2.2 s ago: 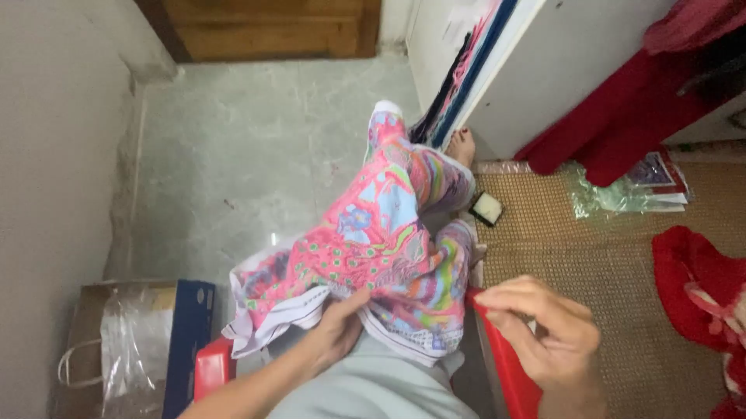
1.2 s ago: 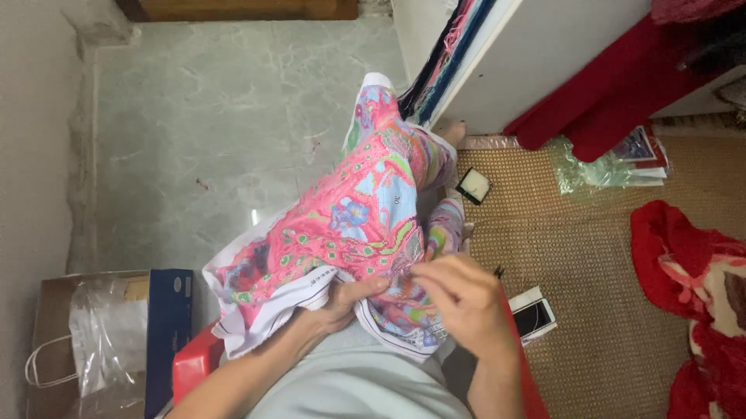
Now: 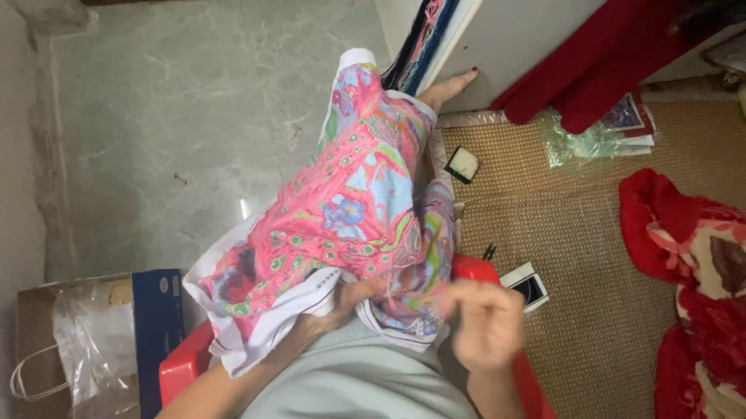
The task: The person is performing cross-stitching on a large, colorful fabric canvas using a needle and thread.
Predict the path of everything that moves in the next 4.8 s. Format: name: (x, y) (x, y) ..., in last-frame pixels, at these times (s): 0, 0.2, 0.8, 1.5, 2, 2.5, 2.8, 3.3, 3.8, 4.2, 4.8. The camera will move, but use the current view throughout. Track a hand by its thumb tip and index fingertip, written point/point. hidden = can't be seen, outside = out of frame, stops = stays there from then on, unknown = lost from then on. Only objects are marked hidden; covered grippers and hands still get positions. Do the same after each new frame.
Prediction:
colorful cross-stitch canvas: (344, 219) (347, 219) (345, 220) (338, 211) (335, 209) (337, 203) (340, 205) (335, 213) (335, 217) (336, 215) (344, 211)
needle with pink thread: (420, 299) (468, 340) (398, 271) (361, 273) (359, 267) (379, 272) hidden hidden hidden (363, 282) (361, 276)
left hand: (388, 283)/(393, 255) (388, 284)/(395, 249) (383, 290)/(389, 256) (362, 266)/(353, 255) (356, 263)/(345, 255) (346, 252)/(318, 237) (328, 247)/(323, 239) (302, 303)/(326, 272) (304, 308)/(337, 295) (342, 288)/(365, 286) (353, 296)/(358, 290)
right hand: (467, 307)/(464, 310) (503, 360)/(499, 361) (414, 274)/(401, 266) (364, 279)/(370, 266) (372, 261)/(368, 261) (386, 278)/(395, 268) (389, 311)/(361, 303) (418, 345)/(374, 318) (388, 304)/(378, 296) (377, 294)/(372, 298) (373, 295)/(374, 302)

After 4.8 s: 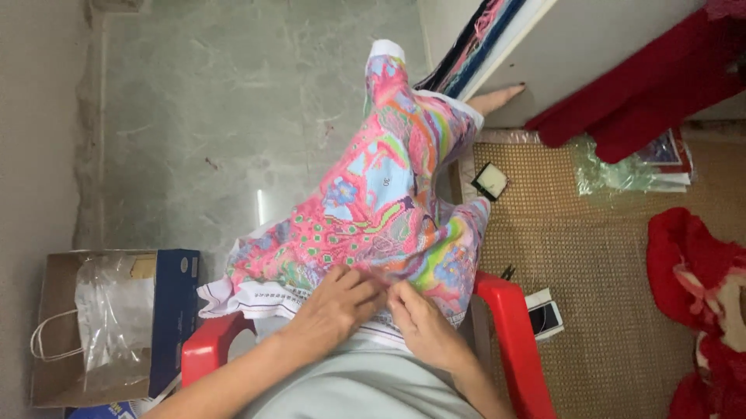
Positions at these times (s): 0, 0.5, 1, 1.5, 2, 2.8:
needle with pink thread: (387, 283) (359, 243) (360, 241) (368, 258) (385, 237) (380, 240)
left hand: (378, 302)/(384, 296) (342, 261)/(344, 263) (343, 242)/(344, 244) (344, 248)/(346, 245) (369, 251)/(372, 251) (370, 249)/(371, 248)
right hand: (395, 303)/(395, 310) (372, 259)/(371, 245) (381, 251)/(376, 252) (401, 292)/(399, 300) (415, 228)/(415, 220) (605, 169)/(613, 167)

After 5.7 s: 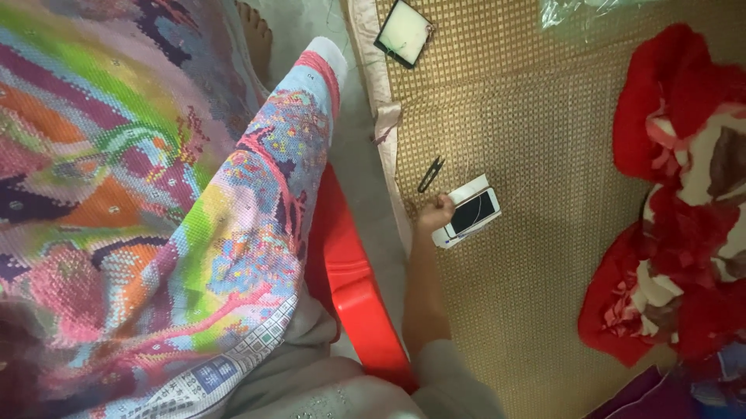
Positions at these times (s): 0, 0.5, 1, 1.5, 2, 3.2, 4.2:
right hand: (443, 195)/(444, 204) (446, 190)/(444, 196) (457, 173)/(460, 175) outside outside outside outside

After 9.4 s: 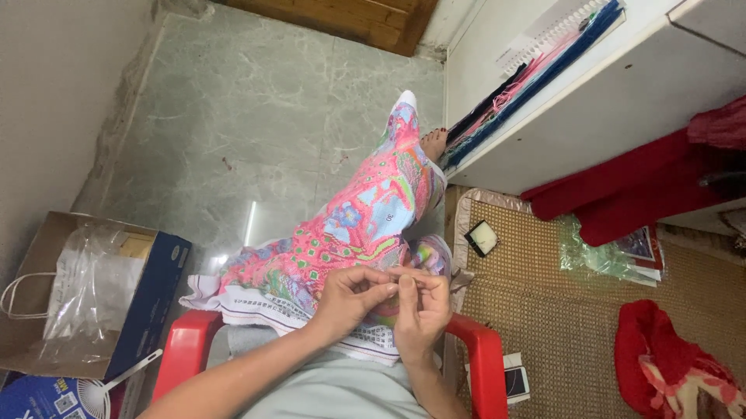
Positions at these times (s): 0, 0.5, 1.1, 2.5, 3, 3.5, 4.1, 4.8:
needle with pink thread: (396, 279) (397, 279) (398, 280) (392, 240) (375, 264) (380, 264) (372, 274) (388, 265)
left hand: (394, 289)/(390, 286) (395, 290)/(391, 286) (395, 290)/(391, 286) (393, 251)/(390, 250) (374, 272)/(374, 271) (370, 279)/(372, 275) (368, 279)/(369, 277) (377, 273)/(376, 276)
right hand: (408, 279)/(410, 283) (408, 279)/(409, 282) (408, 280)/(410, 282) (396, 241)/(391, 238) (378, 262)/(377, 263) (392, 255)/(389, 230) (375, 269)/(370, 271) (399, 262)/(396, 259)

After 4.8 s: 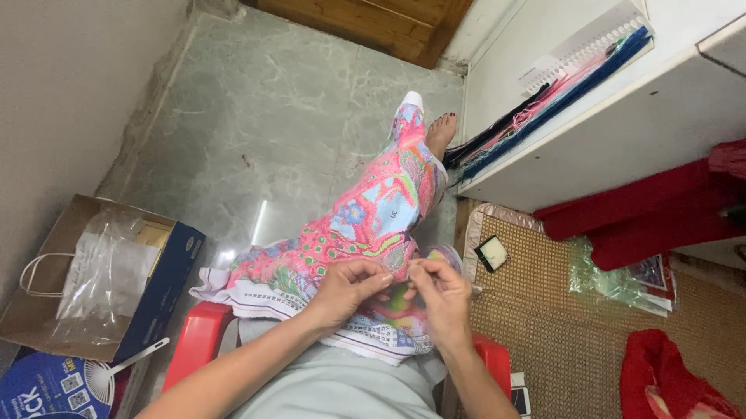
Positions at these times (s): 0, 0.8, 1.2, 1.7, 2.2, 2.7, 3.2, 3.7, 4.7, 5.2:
needle with pink thread: (401, 272) (397, 279) (394, 281) (391, 282) (391, 284) (395, 288) (395, 291) (396, 293) (349, 302) (349, 306)
left hand: (390, 279)/(388, 282) (395, 289)/(389, 292) (394, 289)/(391, 291) (392, 289)/(390, 292) (394, 291)/(387, 296) (397, 301)/(386, 299) (393, 306)/(387, 305) (389, 310)/(390, 300) (337, 307)/(330, 315) (342, 314)/(339, 314)
right hand: (412, 269)/(410, 266) (405, 276)/(406, 276) (402, 279)/(406, 279) (399, 279)/(402, 283) (399, 283)/(405, 286) (402, 284)/(408, 290) (402, 287)/(408, 293) (410, 281)/(417, 283) (365, 300)/(371, 299) (360, 304)/(368, 307)

